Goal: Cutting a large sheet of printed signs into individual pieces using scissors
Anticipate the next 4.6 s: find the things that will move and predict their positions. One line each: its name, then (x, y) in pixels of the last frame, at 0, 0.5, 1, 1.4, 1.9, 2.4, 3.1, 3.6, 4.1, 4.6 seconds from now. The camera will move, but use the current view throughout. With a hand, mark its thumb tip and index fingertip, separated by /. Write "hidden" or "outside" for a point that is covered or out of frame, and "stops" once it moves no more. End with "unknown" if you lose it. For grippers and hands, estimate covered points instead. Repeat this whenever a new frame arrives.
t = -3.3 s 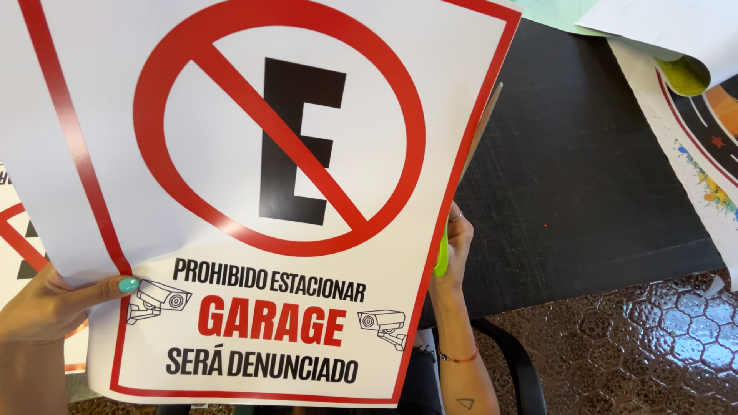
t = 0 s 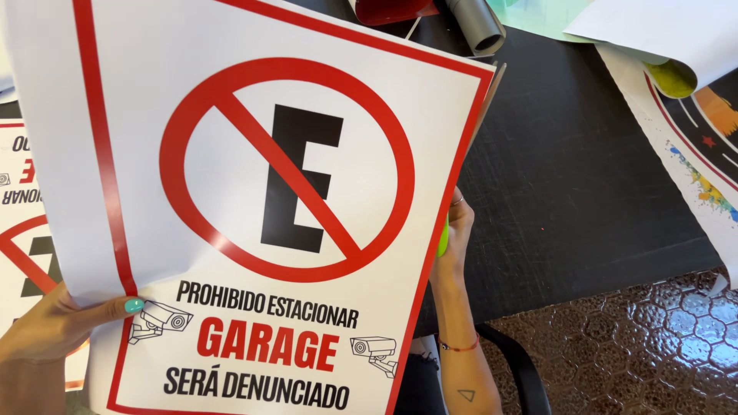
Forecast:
no-parking garage sign: (254, 213) (254, 213) (255, 212) (256, 212) (267, 223) (294, 228) (199, 96) (218, 75) (104, 137) (83, 160)
green-handled scissors: (454, 190) (454, 190) (450, 187) (451, 188) (462, 189) (501, 104) (426, 82) (435, 72) (350, 239) (320, 230)
left hand: (136, 306)/(158, 277) (135, 306)/(157, 274) (136, 303)/(161, 270) (136, 301)/(158, 273) (139, 299)/(155, 253) (151, 301)/(168, 260) (185, 240)/(201, 206) (244, 162)/(244, 161) (151, 203)/(139, 190) (106, 209)/(90, 188)
right hand: (415, 201)/(419, 190) (418, 202)/(420, 191) (415, 201)/(418, 189) (413, 203)/(418, 191) (442, 184)/(452, 170) (429, 113)/(485, 54) (390, 88)/(413, 70) (403, 73)/(423, 63) (342, 259)/(329, 240) (302, 266)/(297, 228)

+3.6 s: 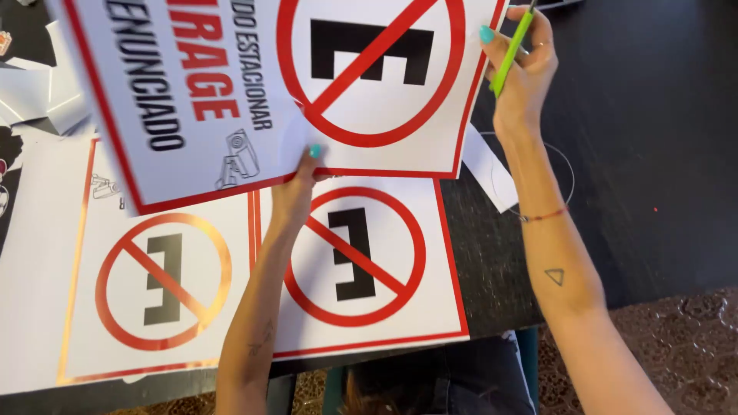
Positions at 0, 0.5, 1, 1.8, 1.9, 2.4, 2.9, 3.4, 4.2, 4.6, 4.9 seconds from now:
no-parking garage sign: (288, 67) (193, 138) (180, 162) (187, 161) (186, 161) (183, 162) (184, 161) (178, 162) stops
green-handled scissors: (521, 32) (424, 222) (395, 216) stops
left hand: (316, 151)/(314, 149) (237, 196)/(226, 184) (203, 205)/(188, 186) (200, 208)/(183, 187) (200, 207)/(185, 186) (197, 208)/(181, 186) (198, 208)/(182, 186) (194, 209)/(177, 185) (194, 215)/(179, 193) stops
right hand: (482, 39)/(506, 24) (419, 244)/(401, 222) (380, 252)/(371, 214) (381, 253)/(373, 212) (380, 253)/(372, 212) (379, 255)/(371, 213) (379, 254)/(371, 214) (378, 248)/(372, 218) (380, 246)/(376, 223) stops

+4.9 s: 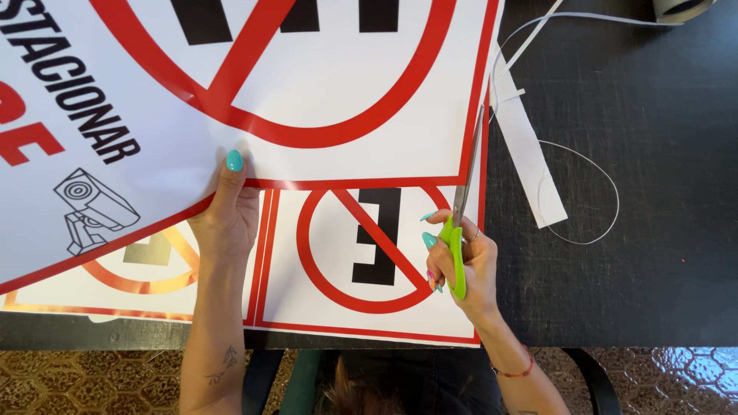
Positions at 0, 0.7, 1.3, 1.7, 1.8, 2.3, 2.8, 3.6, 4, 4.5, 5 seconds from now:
no-parking garage sign: (219, 92) (223, 79) (242, 84) (240, 90) (240, 89) (238, 91) (233, 86) (230, 82) (230, 81) (230, 83) (233, 73)
green-handled scissors: (458, 217) (464, 210) (482, 208) (482, 206) (482, 211) (480, 209) (477, 209) (475, 208) (475, 208) (475, 213) (527, 230)
left hand: (224, 160)/(214, 130) (247, 176)/(247, 152) (266, 172)/(273, 164) (263, 172)/(273, 165) (262, 168)/(273, 163) (260, 171)/(272, 166) (256, 174)/(268, 167) (254, 177)/(265, 171) (257, 177)/(269, 171) (254, 176)/(265, 165) (268, 162)/(278, 150)
right hand: (430, 245)/(429, 224) (432, 240)/(433, 222) (444, 229)/(443, 214) (442, 227)/(444, 207) (441, 230)/(442, 211) (444, 228)/(446, 212) (440, 229)/(443, 214) (441, 228)/(443, 213) (440, 226)/(443, 212) (439, 231)/(442, 214) (530, 279)/(480, 246)

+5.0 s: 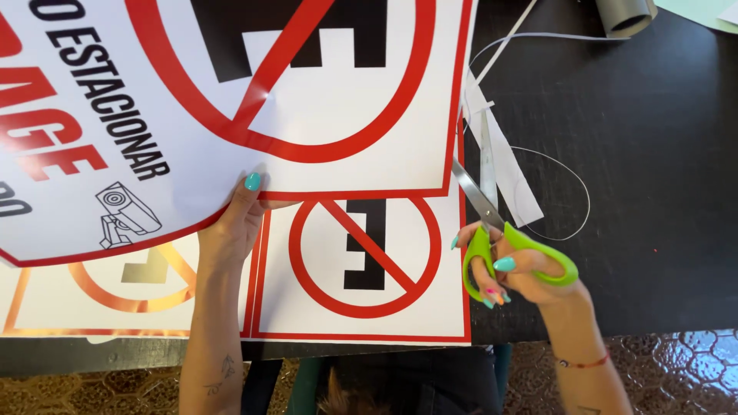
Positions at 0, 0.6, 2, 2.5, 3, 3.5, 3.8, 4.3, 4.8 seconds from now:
no-parking garage sign: (219, 92) (236, 78) (269, 93) (271, 93) (271, 91) (269, 89) (268, 87) (270, 80) (284, 90)
green-handled scissors: (496, 221) (486, 200) (491, 185) (491, 188) (491, 189) (490, 192) (491, 194) (503, 188) (526, 166)
left hand: (254, 171)/(263, 159) (269, 178)/(274, 160) (284, 192)/(296, 186) (284, 192)/(297, 187) (286, 191)/(298, 186) (286, 192)/(296, 186) (284, 191)/(294, 185) (285, 195)/(297, 188) (288, 200)/(304, 193)
right hand: (502, 266)/(456, 240) (471, 243)/(439, 195) (460, 216)/(460, 178) (457, 217)/(459, 187) (452, 220)/(459, 191) (449, 224)/(459, 194) (450, 226)/(461, 195) (467, 211)/(469, 184) (500, 182)/(485, 154)

